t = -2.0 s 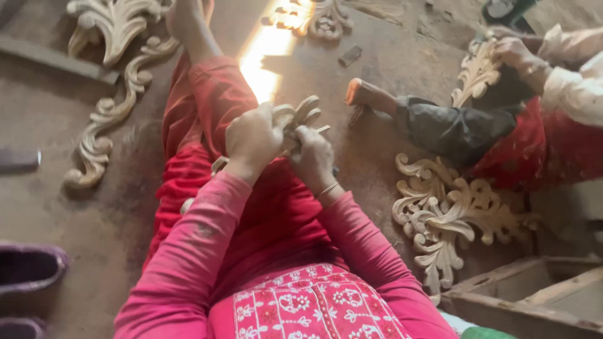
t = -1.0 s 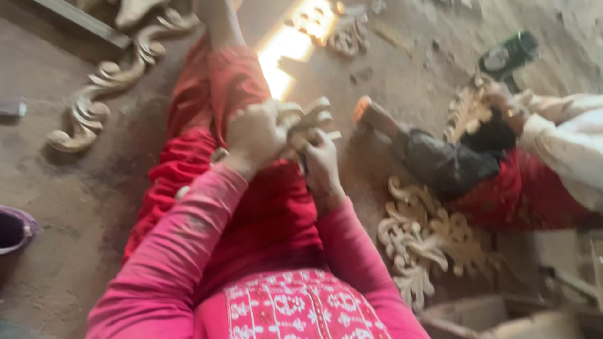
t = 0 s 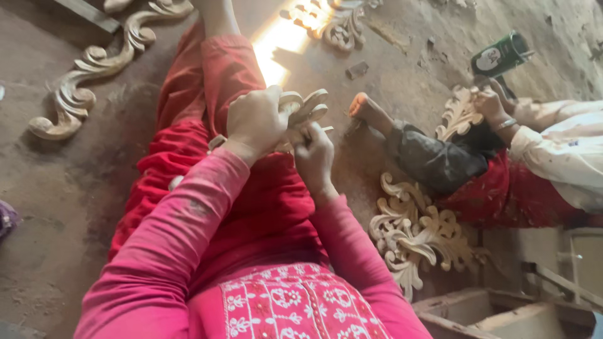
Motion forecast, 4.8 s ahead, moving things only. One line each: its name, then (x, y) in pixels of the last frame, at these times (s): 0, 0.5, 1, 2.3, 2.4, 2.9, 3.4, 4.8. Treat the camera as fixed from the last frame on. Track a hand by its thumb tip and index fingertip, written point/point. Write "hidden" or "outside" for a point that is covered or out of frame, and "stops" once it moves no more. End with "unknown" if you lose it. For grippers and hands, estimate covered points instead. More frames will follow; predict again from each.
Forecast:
carved wooden scroll ornament: (292, 121) (296, 110) (296, 116) (300, 124) (296, 115) (301, 107) (296, 103) (299, 101)
small dark folded sandpaper: hidden hidden hidden (301, 154) (306, 129) (302, 135) (297, 135) (325, 144)
left hand: (295, 102)/(282, 100) (295, 104)/(285, 101) (291, 99)/(282, 96) (303, 94)/(295, 90) (302, 95)/(291, 91) (282, 96)/(272, 92) (295, 84)/(277, 82) (297, 91)/(282, 92)
right hand: (296, 129)/(298, 126) (299, 124)/(298, 120) (299, 132)/(303, 130) (305, 149)/(307, 147) (310, 140)/(310, 137) (302, 142)/(308, 134) (287, 136)/(302, 126) (281, 132)/(281, 123)

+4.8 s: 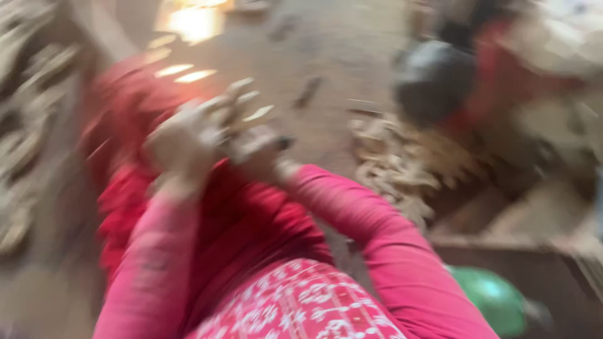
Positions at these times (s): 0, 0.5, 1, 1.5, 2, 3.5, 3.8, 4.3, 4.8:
carved wooden scroll ornament: (226, 118) (232, 121) (223, 106) (216, 121) (223, 119) (210, 130) (207, 128) (210, 101) (233, 104)
small dark folded sandpaper: (281, 143) (274, 161) (272, 145) (282, 170) hidden (280, 154) (278, 154) (270, 108) hidden
left hand: (218, 110)/(205, 116) (220, 109)/(200, 121) (212, 98)/(193, 104) (199, 89)/(188, 91) (217, 108)/(227, 96) (165, 130)/(173, 113) (196, 205)/(176, 174) (186, 111)/(186, 78) (243, 95)/(220, 64)
right hand: (231, 152)/(226, 144) (232, 152)/(225, 138) (225, 148)/(219, 133) (220, 156)/(223, 150) (209, 154)/(205, 144) (225, 139)/(217, 130) (221, 131)/(221, 126) (255, 107)/(253, 103) (233, 139)/(233, 136)

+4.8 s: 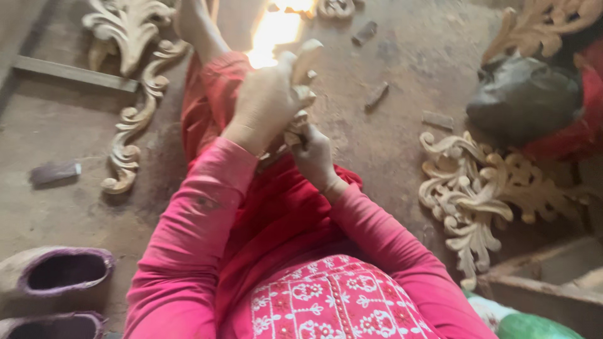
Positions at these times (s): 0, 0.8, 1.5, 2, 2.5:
carved wooden scroll ornament: (300, 96) (290, 96) (284, 90) (284, 99) (286, 96)
left hand: (309, 89)/(294, 60) (293, 84)/(283, 74) (288, 83)/(276, 77) (291, 88)/(276, 78) (291, 90)/(277, 81)
right hand: (293, 131)/(294, 129) (290, 132)/(292, 132) (282, 126)/(286, 126) (294, 137)/(299, 134) (290, 132)/(289, 131)

